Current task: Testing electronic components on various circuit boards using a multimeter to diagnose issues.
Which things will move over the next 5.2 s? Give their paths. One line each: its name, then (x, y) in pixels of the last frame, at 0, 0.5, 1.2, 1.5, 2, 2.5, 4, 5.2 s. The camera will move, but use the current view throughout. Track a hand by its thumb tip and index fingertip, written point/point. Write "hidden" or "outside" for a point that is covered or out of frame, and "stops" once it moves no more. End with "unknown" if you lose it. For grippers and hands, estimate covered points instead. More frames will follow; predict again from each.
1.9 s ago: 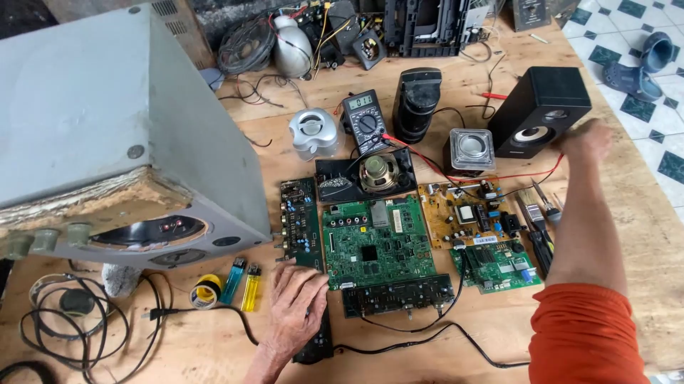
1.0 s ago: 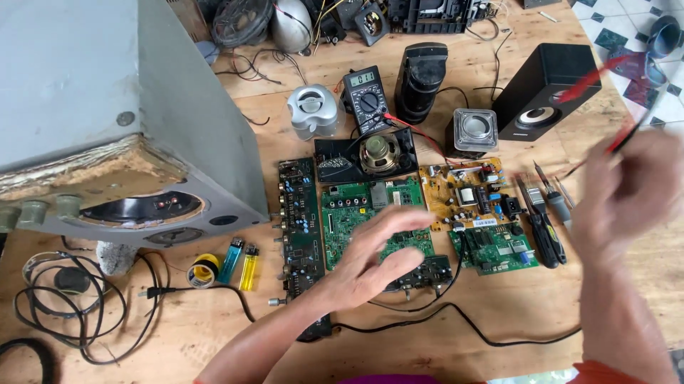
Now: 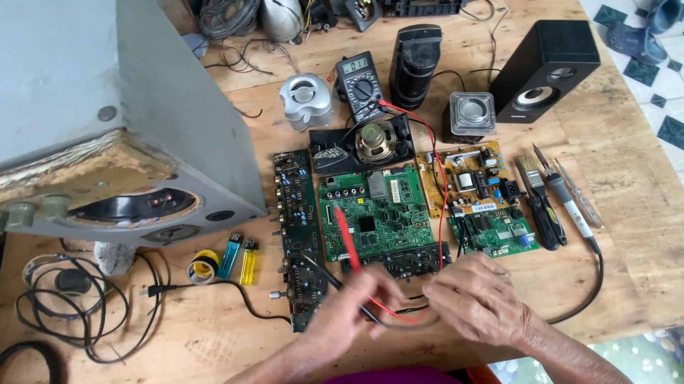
red multimeter test probe with lead: (347, 239) (400, 289) (416, 262) (395, 275) (493, 234) (618, 181) (495, 207) (479, 209)
black multimeter test probe with lead: (335, 282) (385, 308) (409, 301) (392, 308) (315, 272) (240, 243) (295, 252) (276, 244)
left hand: (368, 276)/(395, 301) (429, 340)/(437, 364) (385, 318)/(381, 309) (393, 295)/(401, 281) (328, 269)/(330, 259) (242, 256)/(242, 235) (305, 242)/(298, 233) (287, 238)/(284, 230)
right hand: (433, 300)/(424, 287) (401, 304)/(378, 306) (420, 275)/(405, 262) (405, 294)/(401, 283) (509, 241)/(480, 234) (627, 182)/(622, 184) (487, 202)/(488, 212) (471, 205)/(472, 212)

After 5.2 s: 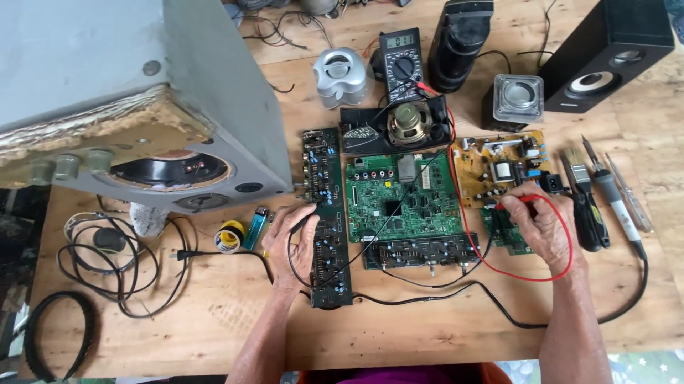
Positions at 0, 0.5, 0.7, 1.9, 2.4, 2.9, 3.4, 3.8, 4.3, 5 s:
black multimeter test probe with lead: (303, 220) (296, 218) (307, 220) (350, 218) (351, 247) (352, 246) (352, 249) (358, 256) stops
left hand: (315, 215)/(312, 206) (309, 212)/(307, 205) (319, 214)/(316, 206) (361, 217)/(366, 212) (364, 247)/(367, 244) (363, 244)/(367, 243) (364, 247)/(368, 245) (371, 254)/(371, 250) stops
right hand: (509, 196)/(508, 204) (523, 188)/(511, 200) (523, 187)/(511, 198) (515, 188)/(515, 190) (514, 186)/(514, 189) (515, 186)/(515, 188) (515, 187)/(515, 188) (518, 193)/(518, 195) (525, 193)/(527, 202) (516, 197)/(517, 198)

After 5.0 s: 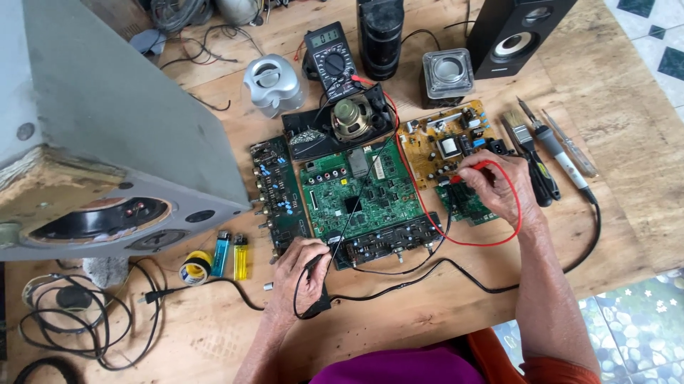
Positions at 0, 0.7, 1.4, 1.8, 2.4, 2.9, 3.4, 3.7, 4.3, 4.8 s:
red multimeter test probe with lead: (469, 172) (469, 171) (469, 176) (473, 190) (477, 186) (477, 176) stops
black multimeter test probe with lead: (315, 260) (313, 267) (326, 271) (326, 272) (325, 272) (322, 270) (319, 272) (320, 272) (324, 276) (325, 277)
left hand: (328, 255)/(328, 250) (324, 258)/(327, 256) (331, 263)/(334, 262) (330, 265)/(334, 263) (329, 267)/(334, 262) (333, 261)/(330, 259) (327, 262)/(328, 259) (328, 263)/(329, 259) stops
right hand: (460, 170)/(462, 170) (463, 163)/(461, 163) (461, 179)/(460, 179) (461, 204)/(464, 205) (476, 190)/(468, 194) (470, 181)/(468, 174) stops

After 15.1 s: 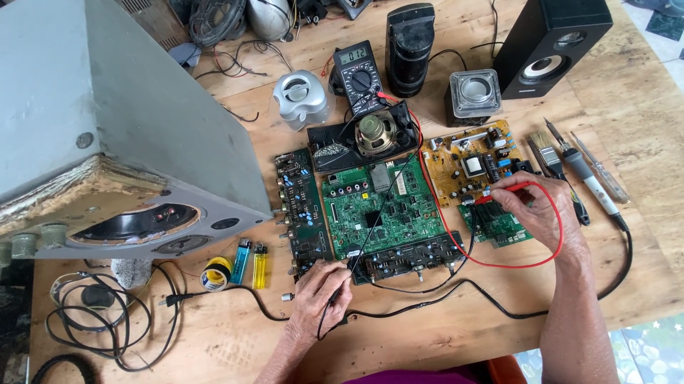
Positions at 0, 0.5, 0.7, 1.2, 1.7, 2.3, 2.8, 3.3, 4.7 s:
red multimeter test probe with lead: (501, 192) (501, 192) (501, 192) (501, 191) (503, 192) (501, 191) (503, 192) (503, 191) (488, 233)
right hand: (493, 192)/(495, 191) (493, 191)/(495, 192) (493, 192)/(494, 191) (492, 192)/(495, 191) (495, 192)/(496, 192) (491, 191)/(497, 191) (496, 190)/(498, 190) (491, 190)/(496, 191) (489, 241)/(475, 231)

